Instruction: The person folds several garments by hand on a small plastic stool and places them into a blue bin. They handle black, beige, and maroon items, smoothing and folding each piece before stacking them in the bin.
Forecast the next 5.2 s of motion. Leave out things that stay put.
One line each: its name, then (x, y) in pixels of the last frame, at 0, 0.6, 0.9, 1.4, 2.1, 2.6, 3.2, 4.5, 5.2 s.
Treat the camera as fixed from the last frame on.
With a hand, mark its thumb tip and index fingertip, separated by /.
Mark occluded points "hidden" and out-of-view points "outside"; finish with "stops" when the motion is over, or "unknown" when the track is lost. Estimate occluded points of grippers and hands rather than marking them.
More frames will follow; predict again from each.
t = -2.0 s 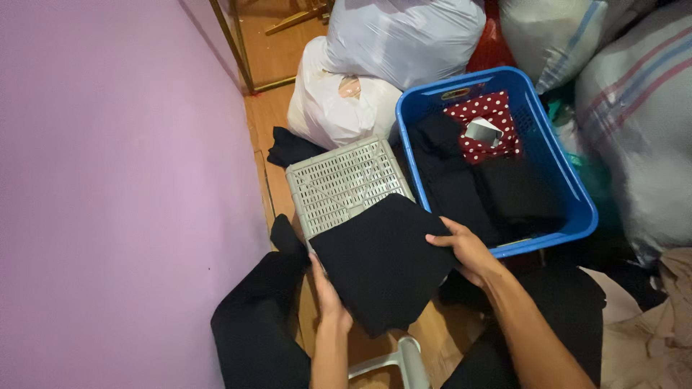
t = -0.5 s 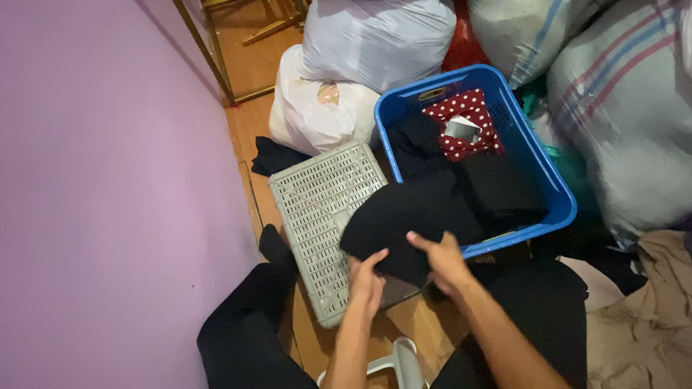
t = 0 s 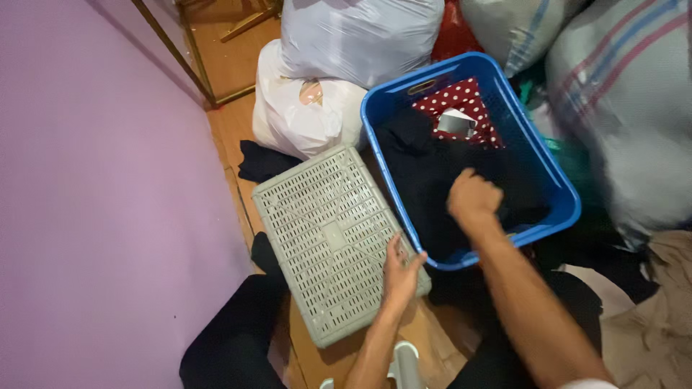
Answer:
folded black garment: (446, 211) (426, 201) stops
beige cargo pants with gray waistband: (655, 320) (655, 320) (655, 320) (655, 320) outside (605, 338) (307, 265) (234, 307) (76, 387)
left hand: (424, 255)/(398, 232) (398, 273)/(396, 266) (522, 273)/(530, 260) (646, 372)/(660, 384) (617, 333)/(610, 326) (526, 269)/(533, 268) (233, 257)/(260, 226) (104, 378)/(145, 307) outside/(152, 341)
right hand: (460, 191)/(473, 172) (417, 226)/(415, 223) (529, 270)/(514, 260) (680, 354)/(679, 346) outside (569, 356)/(616, 350) (370, 306)/(363, 286) (377, 346)/(377, 326) (311, 291)/(320, 283)

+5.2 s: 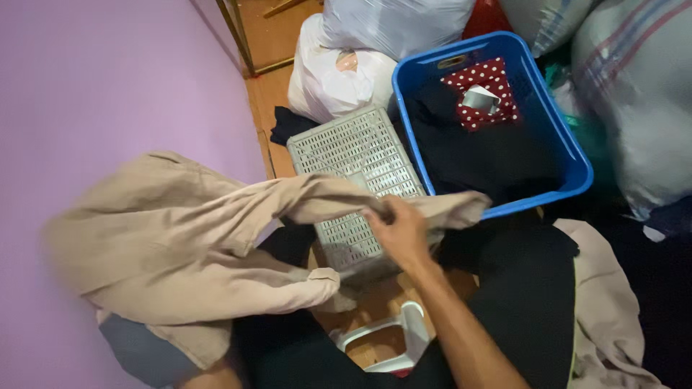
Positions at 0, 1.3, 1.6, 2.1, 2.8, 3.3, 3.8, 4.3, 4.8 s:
beige cargo pants with gray waistband: (189, 246) (385, 280) (389, 285) (377, 277) (395, 255) (373, 253) (358, 263) (374, 285) (403, 296)
left hand: (225, 251)/(249, 220) (410, 267)/(401, 245) (400, 278)/(390, 252) (303, 263)/(307, 237) (351, 259)/(352, 242) (370, 260)/(385, 248) (346, 260)/(369, 243) (343, 290)/(294, 269) (384, 304)/(371, 248)
right hand: (369, 219)/(377, 217) (390, 261)/(394, 242) (388, 267)/(392, 253) (469, 235)/(465, 230) (448, 211)/(436, 208) (388, 281)/(373, 257) (387, 296)/(373, 274) (441, 295)/(405, 292) (454, 297)/(425, 307)

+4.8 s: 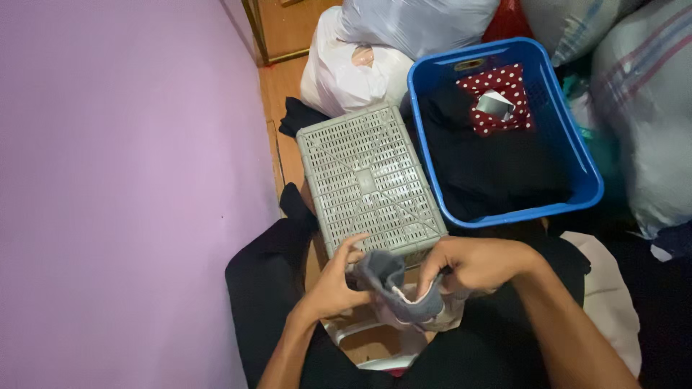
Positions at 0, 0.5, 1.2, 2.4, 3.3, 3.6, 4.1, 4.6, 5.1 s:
beige cargo pants with gray waistband: (402, 292) (396, 289) (383, 256) (388, 271) (374, 202) (374, 204) (390, 193) (388, 199) (378, 203)
left hand: (382, 299)/(371, 243) (363, 289)/(337, 275) (348, 226)/(341, 222) (349, 245)/(344, 241) (331, 176)/(309, 161) (331, 201)/(325, 209) (326, 184)/(324, 184) (328, 161)/(324, 168) (355, 152)/(352, 159)
right hand: (453, 294)/(424, 304) (466, 300)/(442, 281) (443, 216)/(437, 210) (437, 248)/(435, 250) (426, 152)/(432, 141) (420, 188)/(436, 182) (463, 162)/(466, 164) (433, 152)/(446, 138) (390, 145)/(388, 146)

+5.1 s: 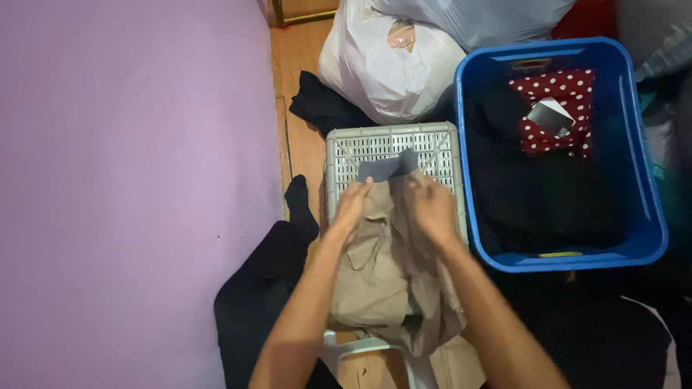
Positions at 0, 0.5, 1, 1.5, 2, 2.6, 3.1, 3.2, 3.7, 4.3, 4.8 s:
beige cargo pants with gray waistband: (391, 249) (388, 247) (394, 244) (421, 255) (425, 261) (404, 230) (405, 228) (403, 237) (399, 218) (394, 232) (396, 234)
left hand: (371, 181)/(366, 183) (367, 181)/(378, 189) (398, 191)/(401, 181) (425, 192)/(439, 181) (422, 187)/(442, 187) (366, 164)/(359, 167) (400, 290)/(386, 278) (393, 288)/(386, 285) (411, 318)/(405, 319) (386, 365)/(375, 346) (389, 304)/(373, 301)
right hand: (417, 186)/(413, 183) (360, 221)/(371, 193) (393, 306)/(412, 282) (410, 354)/(410, 325) (412, 351)/(404, 327) (422, 301)/(424, 298) (425, 316)/(438, 296) (425, 307)/(437, 293) (423, 299)/(427, 290) (429, 297)/(439, 293) (430, 283)/(445, 280)

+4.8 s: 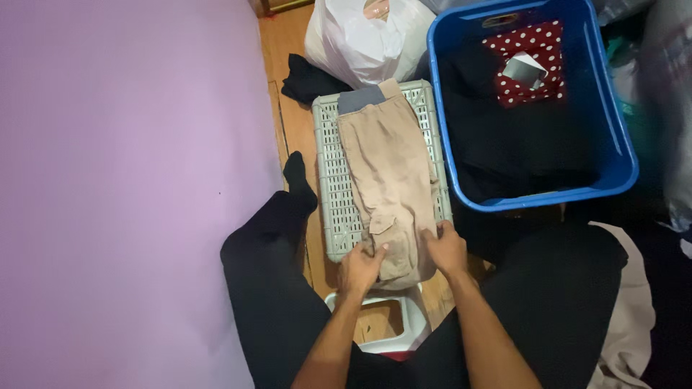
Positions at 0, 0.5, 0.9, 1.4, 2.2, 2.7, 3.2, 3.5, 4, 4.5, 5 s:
beige cargo pants with gray waistband: (387, 186) (387, 186) (392, 191) (394, 187) (387, 241) (391, 214) (397, 171) (400, 178) (403, 134) (394, 165) (381, 180)
left hand: (383, 252)/(369, 252) (369, 235)/(357, 226) (373, 223)/(365, 234) (376, 176)/(376, 184) (357, 252)/(338, 213) (356, 190)/(319, 167) (374, 150)/(350, 127) (382, 175)/(369, 144) (376, 136)/(372, 103) (359, 141)/(368, 126) (351, 161)/(339, 157)
right hand: (421, 228)/(436, 227) (423, 232)/(440, 229) (421, 233)/(433, 227) (412, 172)/(419, 171) (436, 241)/(437, 207) (423, 195)/(460, 167) (415, 118)/(425, 104) (419, 174)/(421, 144) (432, 113)/(429, 101) (430, 169)/(427, 141) (409, 161)/(428, 148)

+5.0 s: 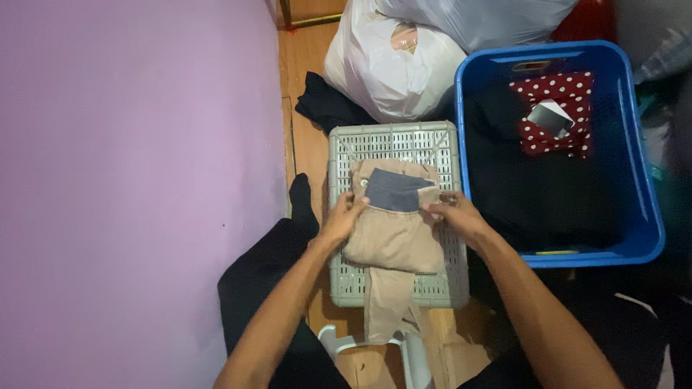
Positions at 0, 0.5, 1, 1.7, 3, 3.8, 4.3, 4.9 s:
beige cargo pants with gray waistband: (396, 224) (405, 242) (423, 205) (403, 257) (407, 251) (422, 264) (511, 216) (520, 134)
left hand: (366, 202)/(354, 196) (393, 238)/(393, 225) (386, 241)/(414, 238) (379, 243)/(396, 235) (402, 245)/(370, 207) (407, 253)/(388, 204) (491, 185)/(467, 163) (508, 146)/(522, 92)
right hand: (426, 209)/(445, 194) (418, 247)/(413, 225) (440, 192)/(433, 178) (419, 256)/(415, 233) (410, 245)/(416, 219) (438, 255)/(428, 231) (519, 197)/(509, 180) (514, 128)/(531, 99)

